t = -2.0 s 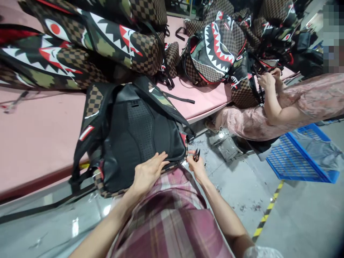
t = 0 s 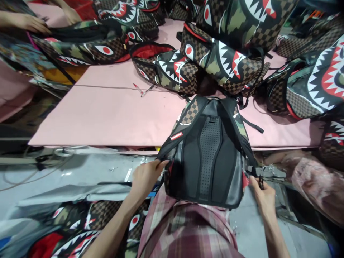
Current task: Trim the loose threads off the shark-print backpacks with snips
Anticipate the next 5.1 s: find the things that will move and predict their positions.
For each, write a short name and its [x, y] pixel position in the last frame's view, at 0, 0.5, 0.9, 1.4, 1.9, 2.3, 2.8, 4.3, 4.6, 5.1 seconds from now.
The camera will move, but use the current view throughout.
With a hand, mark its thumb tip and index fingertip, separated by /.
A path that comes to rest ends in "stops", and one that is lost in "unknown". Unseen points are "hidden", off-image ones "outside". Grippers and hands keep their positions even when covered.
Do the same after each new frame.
shark-print backpack: [207, 152] [206, 153] [208, 153] [208, 153] [211, 153] [209, 155] [207, 153] [207, 159] [215, 154] [217, 149]
small black thread snips: [261, 183] [256, 182] [256, 182] [256, 182] [249, 166] [243, 153] [249, 110] [253, 163] [236, 168] [236, 180]
left hand: [170, 160]/[166, 169] [167, 143]/[169, 139] [176, 148]/[174, 138] [178, 149]/[177, 142] [181, 112]/[181, 114] [193, 120]/[195, 118] [211, 120]/[212, 119] [210, 133]/[212, 126] [226, 126]/[225, 120] [229, 134]/[223, 135]

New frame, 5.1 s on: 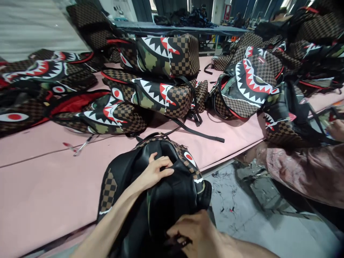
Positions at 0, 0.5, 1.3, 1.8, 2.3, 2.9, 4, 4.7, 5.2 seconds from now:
shark-print backpack: [156, 201] [151, 211] [148, 214] [148, 214] [148, 215] [148, 217] [141, 245] [142, 237] [133, 242]
small black thread snips: [182, 239] [185, 165] [175, 158] [174, 156] [175, 157] [175, 157] [232, 209] [235, 219] [193, 204]
left hand: [174, 169]/[168, 173] [164, 175]/[157, 179] [162, 178]/[155, 182] [163, 178]/[154, 181] [163, 178]/[155, 181] [163, 177]/[155, 181] outside [91, 254]/[91, 255] outside/[18, 234]
right hand: [181, 239]/[164, 235] [178, 169]/[178, 163] [177, 160]/[177, 158] [176, 157]/[176, 155] [176, 158]/[176, 156] [176, 156]/[176, 156] [224, 220]/[230, 228] [225, 225]/[229, 233] [191, 203]/[195, 179]

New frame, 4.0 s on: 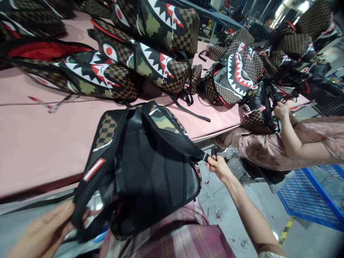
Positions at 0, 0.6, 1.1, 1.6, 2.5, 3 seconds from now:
shark-print backpack: [148, 168] [148, 166] [140, 168] [146, 160] [151, 157] [151, 158]
small black thread snips: [214, 153] [215, 160] [185, 154] [187, 108] hidden hidden
left hand: [89, 191]/[91, 201] [111, 166]/[112, 166] [40, 159]/[40, 146] [80, 130]/[82, 126] [80, 140]/[96, 134] [77, 138]/[98, 134]
right hand: [208, 157]/[210, 165] [208, 163]/[209, 171] [184, 153]/[188, 137] [183, 108]/[178, 117] [188, 114]/[176, 122] [187, 113]/[177, 123]

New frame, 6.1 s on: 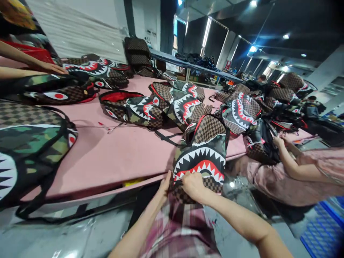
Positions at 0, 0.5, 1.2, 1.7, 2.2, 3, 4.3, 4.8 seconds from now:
shark-print backpack: [200, 158] [168, 191] [140, 191] [143, 187] [143, 187] [143, 187] [137, 187] [139, 184]
small black thread snips: hidden hidden [172, 150] [178, 153] [186, 190] [194, 147] stops
right hand: [184, 182]/[185, 181] [126, 248]/[129, 247] [172, 154]/[170, 152] [183, 158]/[177, 159] [186, 191]/[182, 195] [185, 160]/[182, 158] unknown

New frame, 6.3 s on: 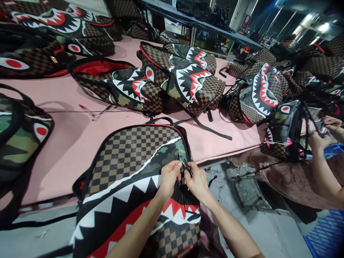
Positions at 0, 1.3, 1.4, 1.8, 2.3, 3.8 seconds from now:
shark-print backpack: [140, 197] [140, 194] [140, 192] [143, 190] [130, 242] [150, 223]
small black thread snips: [188, 168] [181, 153] [186, 150] [201, 138] [206, 141] [206, 141]
left hand: [183, 163]/[183, 166] [182, 162]/[182, 166] [182, 162]/[183, 166] [120, 146]/[113, 139] unknown
right hand: [187, 171]/[185, 167] [182, 155]/[183, 154] [185, 149]/[185, 150] [202, 143]/[203, 137] [184, 177]/[178, 175] [166, 172]/[167, 169]

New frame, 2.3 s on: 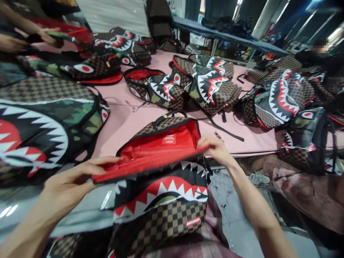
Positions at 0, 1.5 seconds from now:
shark-print backpack: [160, 183] [167, 190]
right hand: [198, 151]/[193, 150] [182, 156]/[183, 155]

